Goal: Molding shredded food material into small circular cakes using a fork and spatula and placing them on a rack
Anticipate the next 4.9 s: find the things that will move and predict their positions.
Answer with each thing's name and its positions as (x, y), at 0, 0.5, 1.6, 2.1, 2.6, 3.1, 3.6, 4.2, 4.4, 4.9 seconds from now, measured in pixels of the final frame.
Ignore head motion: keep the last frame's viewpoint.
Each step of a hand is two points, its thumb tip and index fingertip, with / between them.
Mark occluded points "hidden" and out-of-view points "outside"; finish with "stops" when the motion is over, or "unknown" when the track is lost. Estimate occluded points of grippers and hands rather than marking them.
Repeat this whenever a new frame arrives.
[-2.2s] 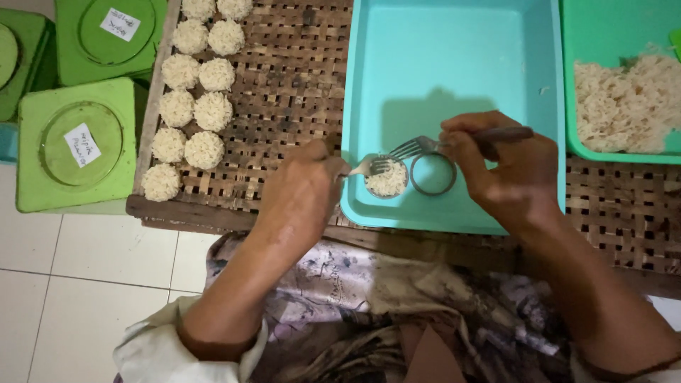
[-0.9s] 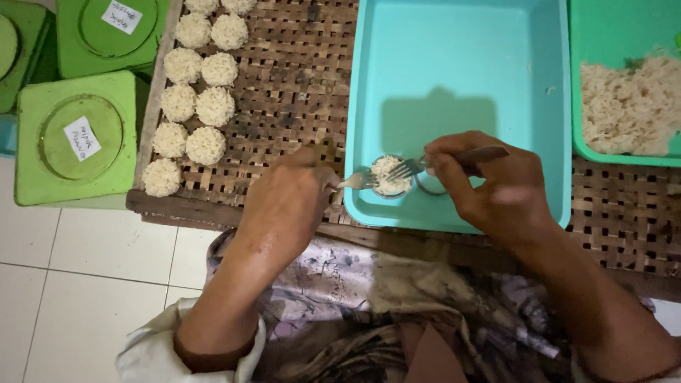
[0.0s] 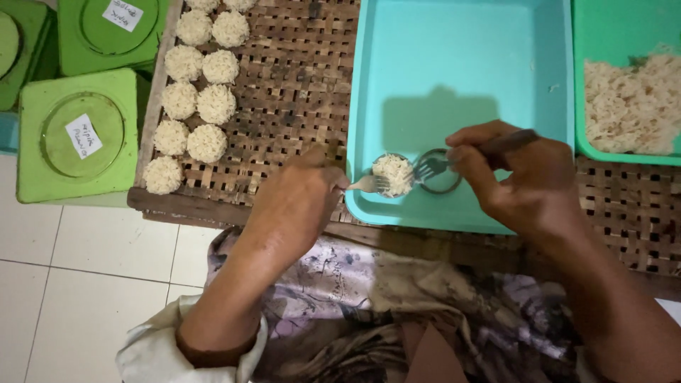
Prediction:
metal fork: (351, 186) (354, 186) (337, 183) (345, 180) (342, 177) (338, 177) (343, 177) (351, 178) stops
metal fork: (470, 153) (450, 157) (429, 165) (446, 155) (452, 146) (433, 158) (438, 150) (447, 151) (440, 158) (443, 151)
left hand: (320, 183)/(338, 179) (321, 179)/(346, 175) (313, 186)/(325, 184) (306, 182)/(315, 204) (313, 172)/(320, 172) (315, 178)/(323, 171) (313, 174)/(326, 179) stops
right hand: (456, 156)/(454, 143) (443, 159)/(445, 148) (424, 164)/(424, 154) (437, 148)/(441, 146) (449, 146)/(447, 134) (429, 151)/(427, 146) (435, 146)/(436, 143) (444, 148)/(441, 138) (439, 159)/(438, 147) (434, 152)/(432, 138)

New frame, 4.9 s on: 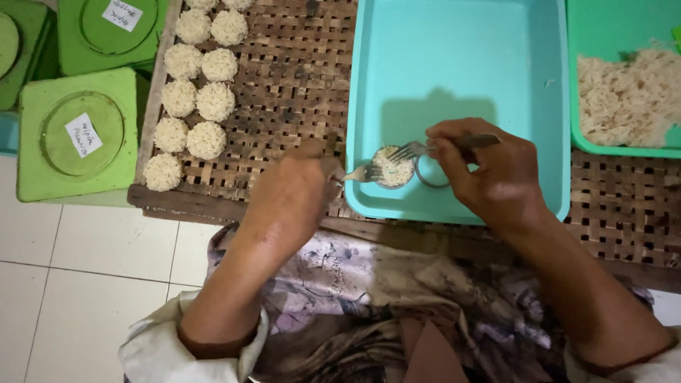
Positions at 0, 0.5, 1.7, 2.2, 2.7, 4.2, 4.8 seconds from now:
metal fork: (347, 177) (354, 168) (464, 99) (469, 76) (463, 86) (461, 90) (458, 93)
metal fork: (442, 146) (454, 146) (457, 145) (441, 129) (436, 135) stops
left hand: (315, 177)/(329, 174) (331, 170)/(343, 161) (435, 116)/(443, 127) (440, 102)/(436, 117) (433, 118)/(430, 137) (434, 118)/(424, 140) (436, 121)/(424, 141)
right hand: (432, 147)/(430, 133) (448, 138)/(445, 128) (460, 144)/(441, 137) (596, 92)/(573, 93) (636, 29)/(625, 29) outside (667, 101)/(671, 69)

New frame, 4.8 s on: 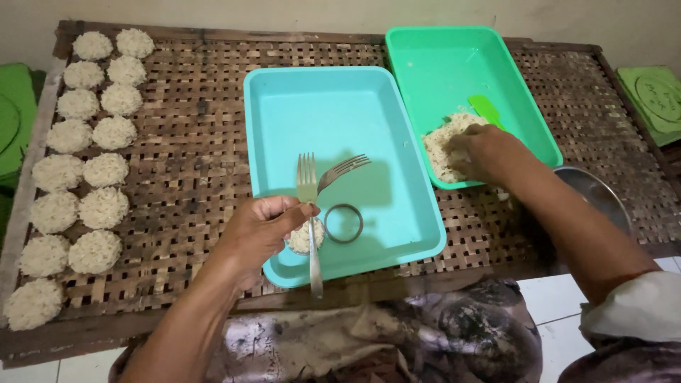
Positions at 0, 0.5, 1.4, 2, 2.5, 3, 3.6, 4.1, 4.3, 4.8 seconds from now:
metal fork: (320, 186) (304, 177) (299, 183) (298, 185) (298, 185) (304, 184) (289, 162) (268, 234) (282, 244) (292, 251)
metal fork: (311, 221) (297, 213) (289, 218) (287, 222) (288, 221) (296, 222) (324, 190) (407, 181) (394, 196) (382, 210)
small clump of shredded food: hidden (420, 176) (336, 225) (336, 225) (332, 225) (330, 224) stops
left hand: (309, 209)/(304, 226) (297, 199)/(299, 212) (289, 209)/(289, 218) (286, 210)/(288, 222) (288, 209)/(287, 220) (292, 212)/(291, 221) (287, 201)/(293, 191) (257, 247)/(268, 225) (268, 257)/(278, 247) (277, 263)/(281, 255)
right hand: (454, 168)/(449, 149) (420, 187)/(411, 175) (359, 220)/(366, 208) (356, 212)/(349, 209) (362, 212)/(341, 216) (347, 216)/(346, 217) (354, 198)/(343, 203) (426, 186)/(429, 179) (411, 203)/(422, 187) (391, 215)/(385, 217)

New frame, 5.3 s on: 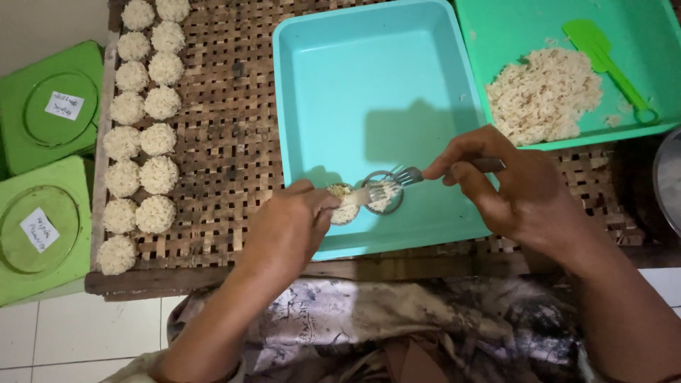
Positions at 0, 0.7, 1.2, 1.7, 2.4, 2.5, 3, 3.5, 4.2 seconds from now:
metal fork: (343, 202) (344, 200) (344, 200) (344, 200) (339, 201) (344, 199) (345, 197) (329, 198) (334, 198)
metal fork: (443, 170) (436, 173) (436, 174) (430, 172) (428, 174) (425, 176) (428, 175) (425, 180) (419, 178)
left hand: (326, 207)/(334, 204) (327, 205)/(334, 202) (330, 210)/(335, 202) (329, 211)/(336, 202) (323, 213)/(332, 206) (329, 204)/(337, 198) (327, 200)/(336, 196) (313, 206)/(321, 198) (318, 208)/(324, 198)
right hand: (459, 179)/(449, 163) (442, 174)/(437, 174) (449, 175)/(443, 161) (435, 168)/(430, 171) (439, 176)/(429, 182) (435, 178)/(424, 174) (438, 176)/(427, 179) (434, 183)/(426, 174) (425, 186)/(419, 175)

